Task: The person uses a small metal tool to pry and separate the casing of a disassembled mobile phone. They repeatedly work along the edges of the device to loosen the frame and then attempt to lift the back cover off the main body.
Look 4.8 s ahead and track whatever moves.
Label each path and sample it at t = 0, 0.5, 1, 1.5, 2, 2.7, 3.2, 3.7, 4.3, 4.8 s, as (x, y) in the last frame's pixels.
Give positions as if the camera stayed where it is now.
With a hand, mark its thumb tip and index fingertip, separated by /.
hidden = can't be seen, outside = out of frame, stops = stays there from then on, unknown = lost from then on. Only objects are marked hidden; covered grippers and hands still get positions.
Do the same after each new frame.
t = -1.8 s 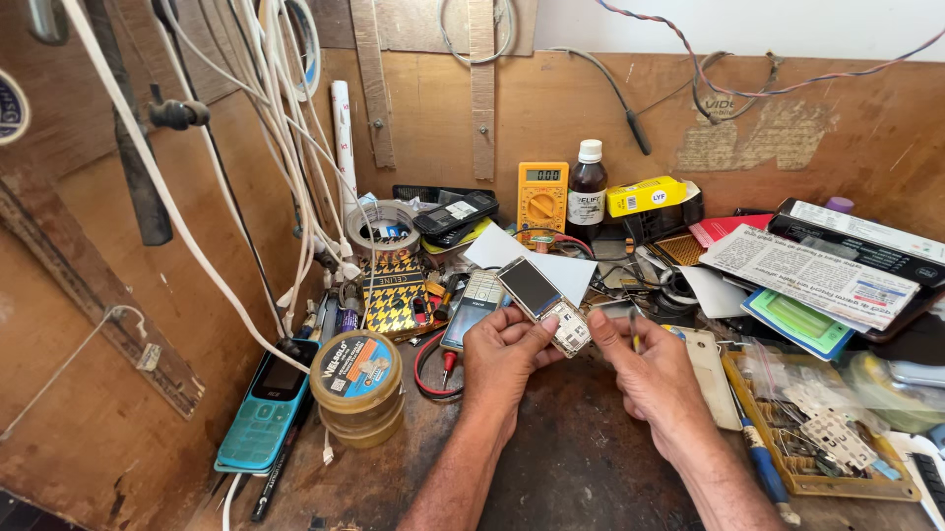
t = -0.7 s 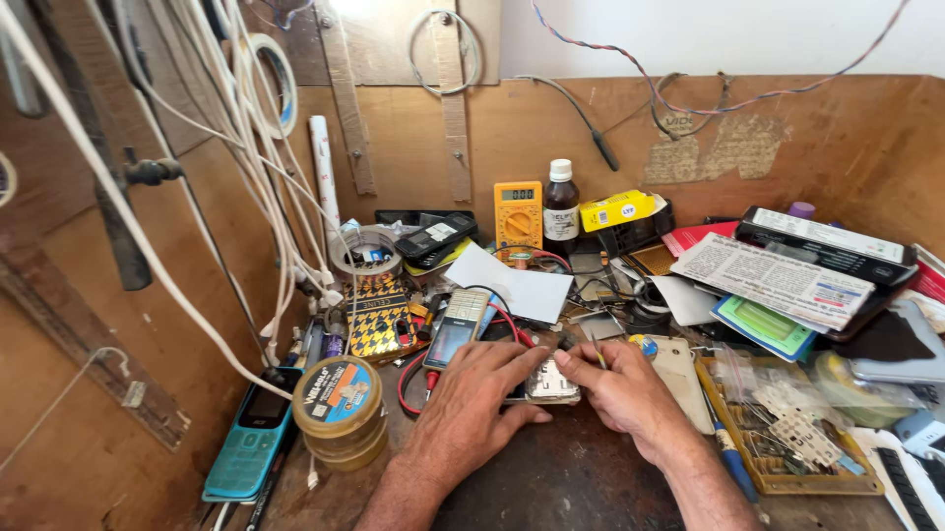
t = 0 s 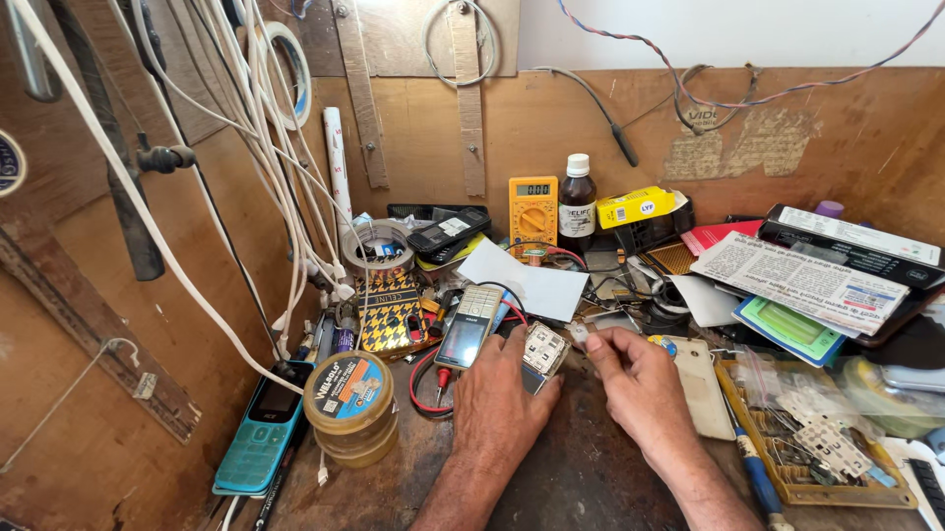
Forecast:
disassembled keypad phone with exposed circuit board: (537, 363) (533, 362) (530, 358) (526, 355) (518, 353) (537, 361) stops
small flat metal pry tool: (580, 335) (572, 361) (562, 368) (561, 365) (557, 361) (582, 341) (580, 339) (579, 333) (585, 355) (598, 365)
left hand: (558, 385)/(518, 329) (552, 383)/(511, 331) (546, 384)/(508, 336) (545, 369)/(499, 327) (541, 365)/(508, 331) (546, 391)/(538, 324) (549, 396)/(538, 330) (549, 394)/(537, 331) (557, 400)/(542, 339) (563, 403)/(542, 330)
right hand: (590, 339)/(583, 353) (572, 359)/(576, 368) (563, 363)/(568, 375) (558, 355)/(560, 369) (553, 352)/(551, 358) (581, 345)/(582, 329) (577, 345)/(580, 332) (574, 341)/(579, 333) (580, 346)/(581, 337) (584, 343)/(581, 336)

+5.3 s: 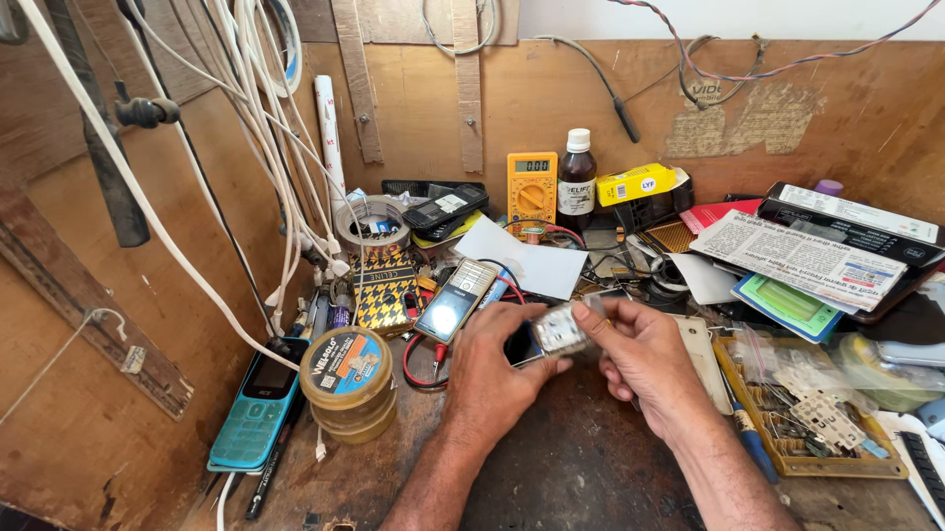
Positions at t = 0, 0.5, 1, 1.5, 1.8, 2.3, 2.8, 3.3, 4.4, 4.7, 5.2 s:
disassembled keypad phone with exposed circuit board: (543, 335) (568, 302) (532, 313) (519, 314) (513, 318) (511, 320) (511, 322) (515, 323) (513, 320) (508, 321) (505, 323)
small flat metal pry tool: (601, 308) (629, 336) (598, 341) (596, 346) (569, 324) (562, 338) (554, 337) (563, 348) (557, 348) (547, 350) (544, 356)
left hand: (571, 367)/(542, 311) (511, 302)/(472, 289) (495, 303)/(507, 301) (498, 306)/(506, 287) (499, 320)/(484, 280) (495, 324)/(469, 282) (548, 340)/(502, 277) (554, 356)/(482, 280) (524, 355)/(470, 278) (527, 334)/(470, 276) (531, 330)/(483, 288)
right hand: (583, 313)/(580, 319) (616, 298)/(612, 305) (565, 321)/(564, 333) (592, 304)/(571, 307) (569, 327)/(570, 308) (555, 337)/(554, 319) (550, 338)/(547, 328) (558, 338)/(551, 326) (554, 345)/(552, 330) (545, 350)/(545, 341) (543, 355)/(539, 341)

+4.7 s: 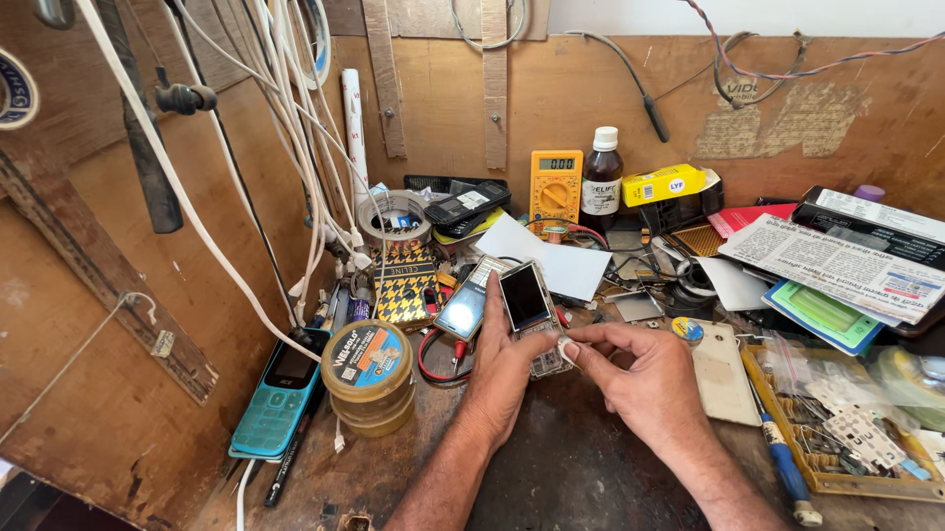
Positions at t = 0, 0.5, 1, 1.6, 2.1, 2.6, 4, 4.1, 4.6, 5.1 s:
disassembled keypad phone with exposed circuit board: (533, 320) (529, 322) (539, 328) (541, 336) (531, 340) (539, 347) (546, 358) stops
small flat metal pry tool: (571, 351) (568, 356) (579, 341) (584, 353) (594, 322) (576, 314) (566, 312) (569, 313) (579, 326) (572, 314)
left hand: (553, 334)/(495, 273) (556, 329)/(508, 286) (543, 321)/(529, 291) (487, 276)/(547, 269) (479, 288)/(540, 279) (490, 291)/(552, 283) (500, 290)/(558, 290) (500, 288)/(559, 286) (504, 290)/(566, 276) (508, 289)/(567, 281)
right hand: (570, 351)/(569, 342) (568, 355)/(563, 342) (576, 338)/(582, 340) (566, 355)/(569, 359) (597, 325)/(596, 327) (567, 311)/(569, 300) (564, 312)/(569, 309) stops

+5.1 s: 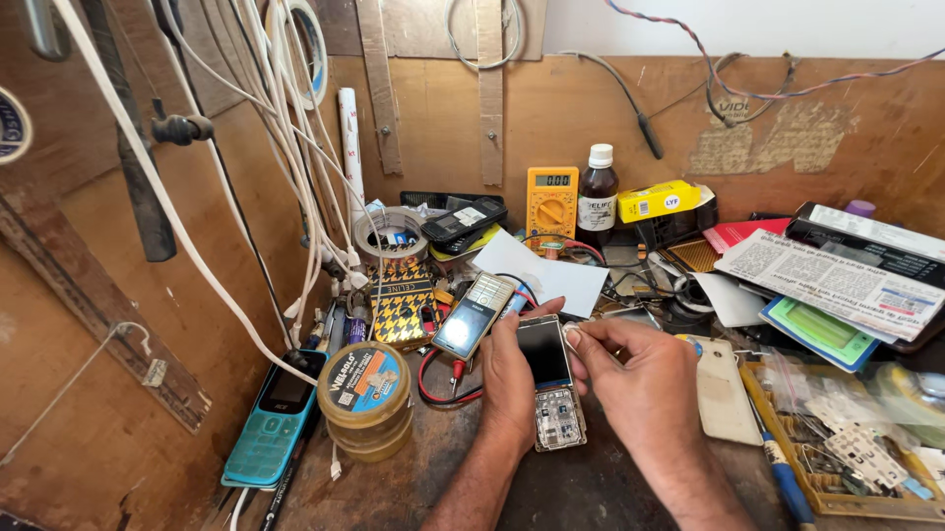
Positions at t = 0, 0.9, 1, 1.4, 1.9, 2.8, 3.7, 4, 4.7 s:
disassembled keypad phone with exposed circuit board: (551, 383) (549, 386) (549, 386) (548, 385) (543, 391) (537, 372) (552, 413) (564, 377) (522, 338)
small flat metal pry tool: (574, 338) (594, 372) (594, 370) (595, 366) (589, 367) (577, 352) (613, 346) (636, 339) (584, 365)
left hand: (508, 311)/(567, 303) (509, 314)/(574, 303) (513, 313)/(578, 309) (511, 313)/(575, 314) (525, 313)/(587, 320) (490, 307)/(548, 301) (533, 307)/(588, 337) (499, 294)/(587, 330) (526, 302)/(518, 286)
right hand: (570, 333)/(567, 333) (578, 339)/(574, 345) (579, 341)/(573, 344) (580, 339)/(575, 348) (579, 346)/(569, 339) (576, 359)/(578, 373) (585, 363)/(593, 376) (610, 336)/(611, 353) (548, 384)/(559, 376)

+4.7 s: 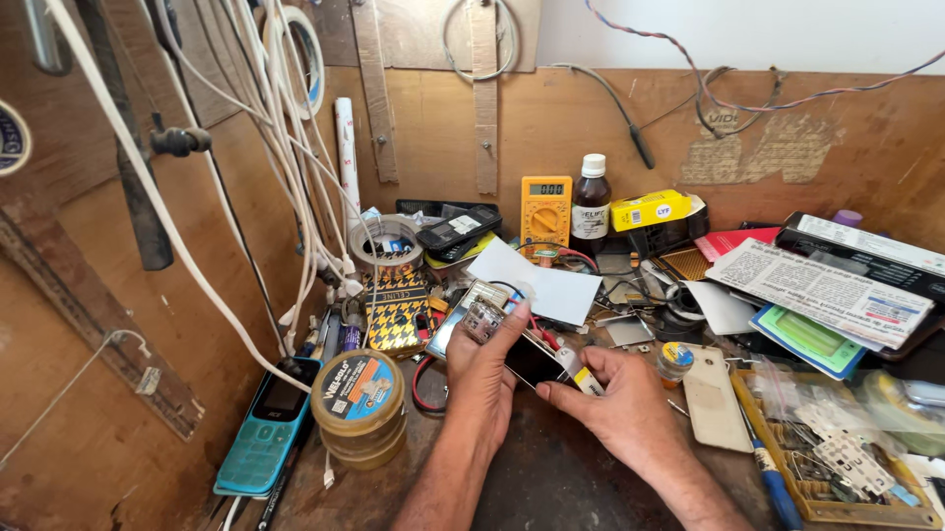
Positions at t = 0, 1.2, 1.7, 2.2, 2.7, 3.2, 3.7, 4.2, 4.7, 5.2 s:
small flat metal pry tool: (577, 370) (566, 364) (559, 367) (562, 369) (566, 367) (572, 375) (568, 376) (587, 403) (571, 391) (586, 410)
left hand: (520, 308)/(512, 293) (519, 319)/(477, 311) (525, 323)/(489, 305) (526, 326)/(495, 305) (529, 328)/(500, 302) (531, 332)/(501, 304) (527, 335)/(508, 306) (528, 339)/(514, 304) stops
right hand: (543, 389)/(553, 381) (559, 372)/(561, 353) (558, 369)/(558, 363) (558, 369)/(556, 358) (565, 369)/(566, 362) (573, 377)/(572, 359) (569, 381)/(570, 376) (566, 385)/(567, 386) (567, 392)/(568, 386) (570, 398)/(572, 400)

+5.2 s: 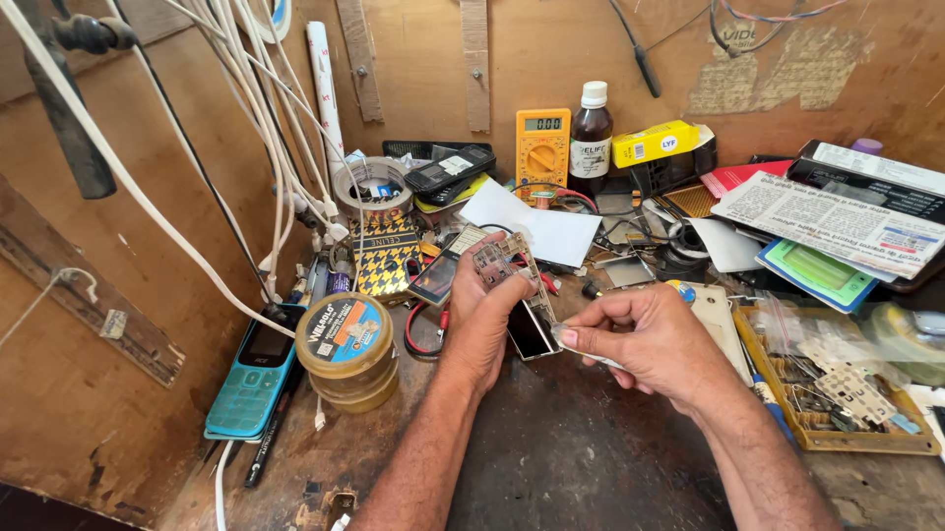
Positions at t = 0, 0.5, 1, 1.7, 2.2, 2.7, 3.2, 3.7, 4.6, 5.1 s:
small flat metal pry tool: (582, 350) (586, 350) (581, 350) (587, 336) (590, 338) (589, 333) (584, 328) (574, 341) (591, 318) (598, 306)
left hand: (526, 280)/(505, 237) (525, 282)/(504, 230) (519, 281)/(503, 237) (523, 289)/(508, 215) (528, 298)/(512, 214) (524, 291)/(501, 217) (518, 281)/(491, 224) (525, 281)/(510, 232) (509, 279)/(494, 231) (519, 281)/(514, 230)
right hand: (565, 338)/(567, 340) (567, 339)/(570, 342) (563, 338)/(565, 340) (567, 348)/(564, 330) (568, 348)/(563, 325) (571, 341)/(565, 318) (567, 335)/(569, 314) (561, 337)/(561, 335) (576, 306)/(572, 307) (557, 322)/(551, 325)

